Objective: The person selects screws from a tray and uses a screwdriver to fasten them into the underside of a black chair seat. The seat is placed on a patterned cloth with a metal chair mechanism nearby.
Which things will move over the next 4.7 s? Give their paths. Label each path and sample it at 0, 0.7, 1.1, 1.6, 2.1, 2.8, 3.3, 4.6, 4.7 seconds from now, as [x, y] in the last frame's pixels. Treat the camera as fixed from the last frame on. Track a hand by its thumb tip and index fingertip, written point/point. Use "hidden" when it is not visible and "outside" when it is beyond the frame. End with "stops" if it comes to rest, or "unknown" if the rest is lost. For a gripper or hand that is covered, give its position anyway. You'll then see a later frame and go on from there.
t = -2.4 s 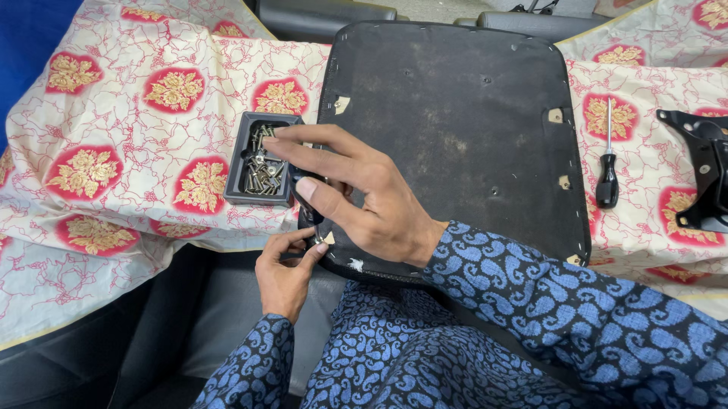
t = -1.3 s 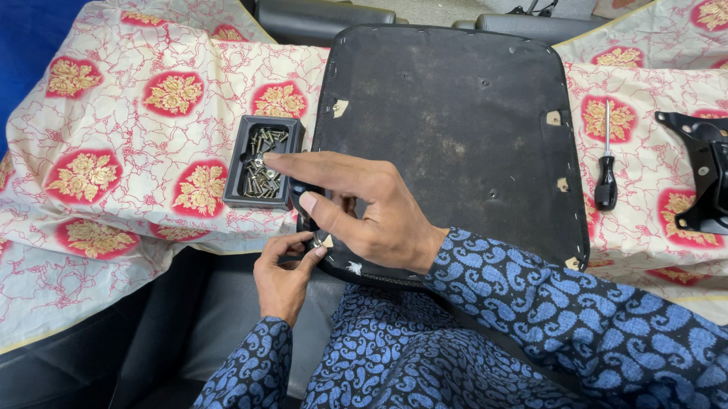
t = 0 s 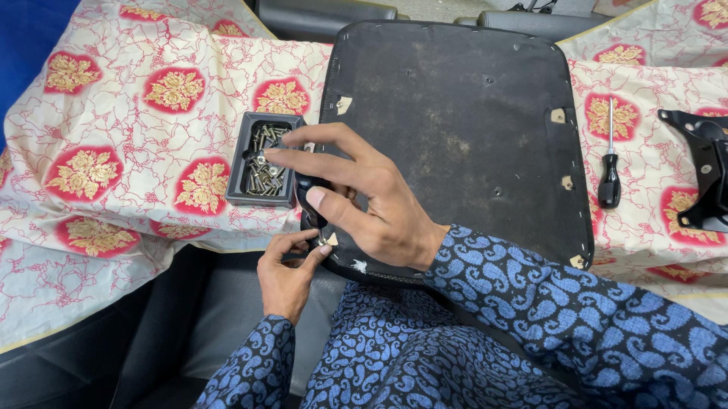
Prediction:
right hand: [314, 193]/[280, 163] [297, 212]/[278, 177] [312, 204]/[287, 165] [302, 208]/[276, 174] [297, 194]/[269, 167] [314, 187]/[284, 164] [293, 214]/[276, 181] [296, 205]/[273, 174] [298, 204]/[273, 173]

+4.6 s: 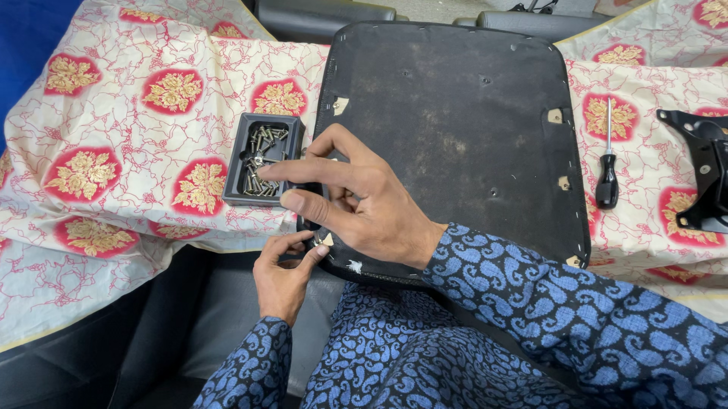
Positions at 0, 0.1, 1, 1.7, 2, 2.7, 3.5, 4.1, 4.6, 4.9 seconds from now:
right hand: [292, 207]/[269, 176] [295, 205]/[269, 174] [298, 203]/[271, 171] [309, 187]/[279, 148] [294, 201]/[276, 162] [293, 197]/[279, 165] [297, 201]/[279, 175] [311, 193]/[281, 162] [313, 188]/[282, 154] [299, 197]/[282, 172]

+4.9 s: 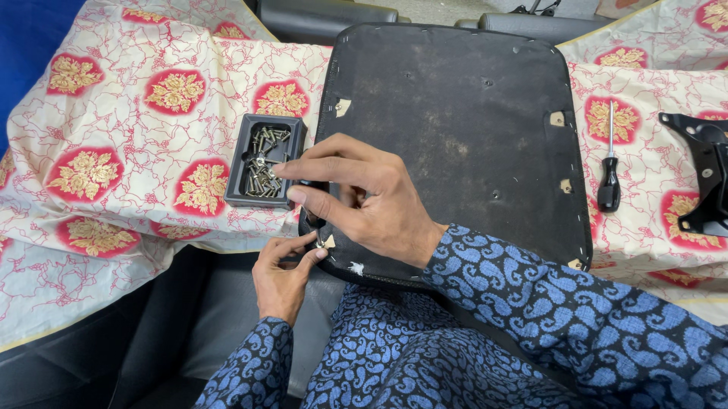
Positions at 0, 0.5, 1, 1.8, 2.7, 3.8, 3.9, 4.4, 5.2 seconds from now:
right hand: [300, 197]/[283, 172] [312, 185]/[282, 148] [314, 191]/[286, 150] [300, 208]/[275, 173] [303, 196]/[277, 171] [317, 176]/[284, 135] [326, 177]/[293, 132] [298, 205]/[287, 175] [303, 202]/[283, 170]

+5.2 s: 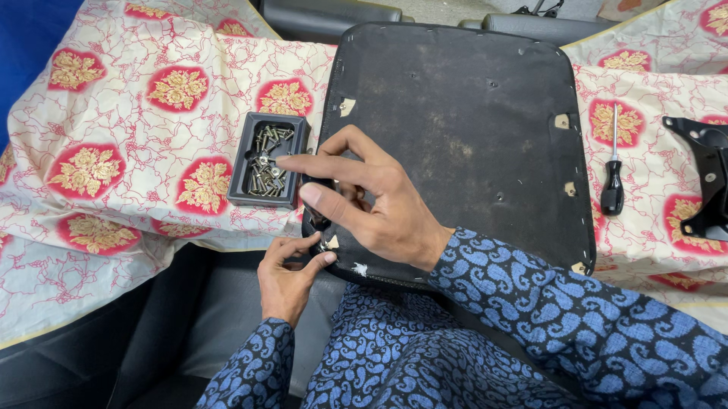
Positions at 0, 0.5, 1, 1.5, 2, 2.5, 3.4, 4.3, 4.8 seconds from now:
right hand: [308, 202]/[289, 170] [299, 211]/[282, 182] [313, 201]/[288, 172] [331, 193]/[299, 154] [316, 200]/[290, 165] [317, 204]/[295, 170] [314, 201]/[291, 165] [323, 193]/[292, 158] [301, 209]/[289, 187]

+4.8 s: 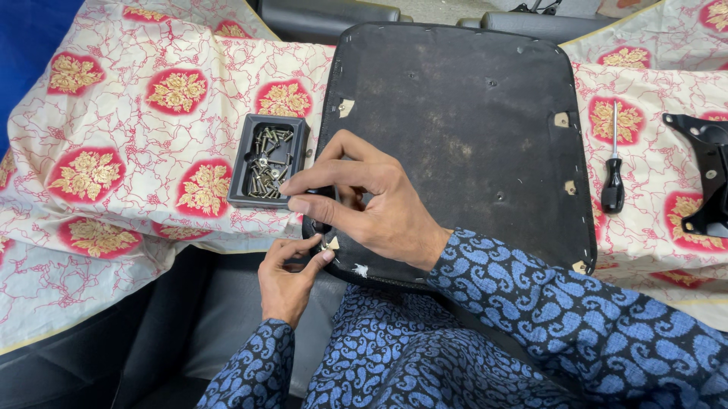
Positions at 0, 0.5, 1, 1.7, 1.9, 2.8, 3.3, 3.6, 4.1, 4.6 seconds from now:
left hand: [331, 256]/[320, 237] [332, 255]/[321, 234] [332, 255]/[321, 234] [322, 249]/[319, 232] [318, 248]/[318, 231] [316, 248]/[316, 230] [327, 253]/[318, 232] stops
right hand: [299, 210]/[287, 188] [319, 191]/[292, 162] [315, 184]/[284, 170] [308, 199]/[286, 176] [325, 188]/[291, 159] [321, 195]/[297, 171] [323, 191]/[290, 162] [314, 198]/[293, 171] [331, 179]/[295, 142] [305, 202]/[292, 177]

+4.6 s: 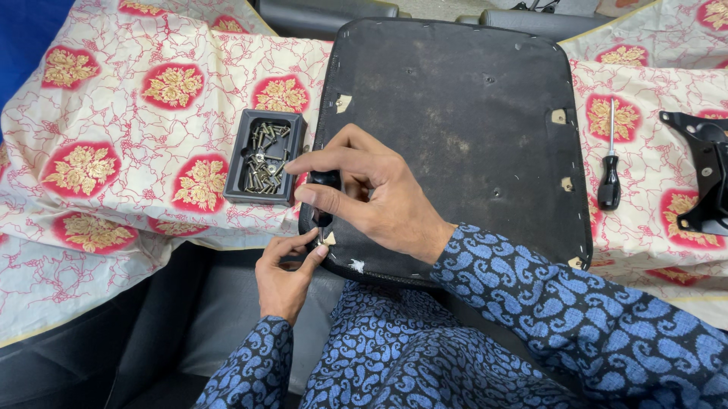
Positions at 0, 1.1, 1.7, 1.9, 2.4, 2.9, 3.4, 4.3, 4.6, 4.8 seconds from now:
right hand: [304, 196]/[292, 171] [327, 189]/[286, 159] [304, 201]/[283, 178] [326, 183]/[289, 159] [307, 190]/[290, 163] [317, 188]/[288, 149] [320, 185]/[288, 155] [322, 179]/[289, 152] [309, 190]/[291, 173] [308, 190]/[286, 164]

